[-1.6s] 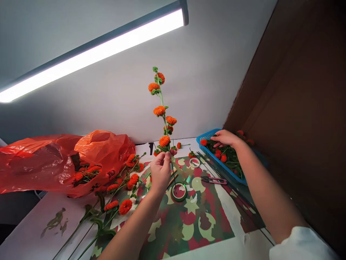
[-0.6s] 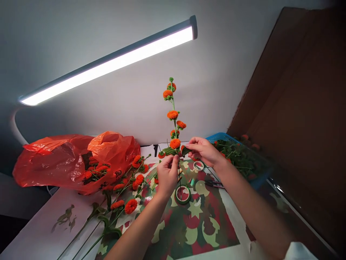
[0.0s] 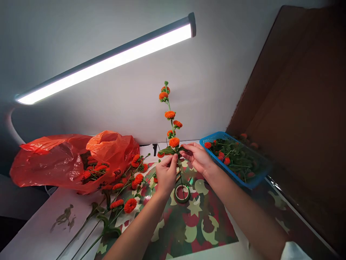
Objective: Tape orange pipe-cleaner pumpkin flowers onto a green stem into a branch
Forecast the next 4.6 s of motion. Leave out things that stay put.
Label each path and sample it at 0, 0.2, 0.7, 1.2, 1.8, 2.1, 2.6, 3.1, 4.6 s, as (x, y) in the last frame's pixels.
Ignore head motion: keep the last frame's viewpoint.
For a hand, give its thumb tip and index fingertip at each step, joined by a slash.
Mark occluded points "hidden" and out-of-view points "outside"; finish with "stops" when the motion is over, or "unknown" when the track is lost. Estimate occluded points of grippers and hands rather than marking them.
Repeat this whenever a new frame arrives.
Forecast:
orange pipe-cleaner flower branch: (172, 126) (172, 125) (166, 124) (169, 127) (173, 126) (176, 126) (188, 129) (186, 126) (182, 129)
green pipe-cleaner leaf: (185, 150) (185, 149) (181, 148) (181, 150) (182, 151) (185, 154) (189, 155) (186, 149) (176, 149)
left hand: (178, 155)/(178, 166) (178, 155)/(179, 163) (173, 153)/(175, 160) (176, 154)/(176, 163) (176, 154)/(177, 159) (177, 155)/(176, 156) (180, 157)/(180, 162) (181, 156)/(183, 160) (178, 154)/(174, 163)
right hand: (183, 145)/(187, 147) (182, 144)/(186, 146) (173, 165)/(185, 150) (180, 156)/(184, 151) (177, 157)/(177, 158) (179, 158)/(179, 155) (181, 160)/(180, 160) (179, 156)/(177, 156) (177, 156)/(174, 154)

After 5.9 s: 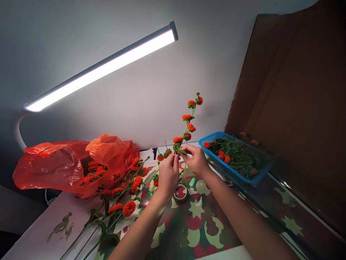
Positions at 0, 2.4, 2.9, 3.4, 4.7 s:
orange pipe-cleaner flower branch: (186, 129) (180, 125) (183, 123) (187, 125) (182, 126)
green pipe-cleaner leaf: (180, 151) (174, 149) (188, 147) (191, 148) (179, 141)
left hand: (178, 156)/(177, 167) (176, 153)/(177, 161) (178, 154)/(176, 164) (179, 155)/(176, 165) (177, 154)/(177, 159)

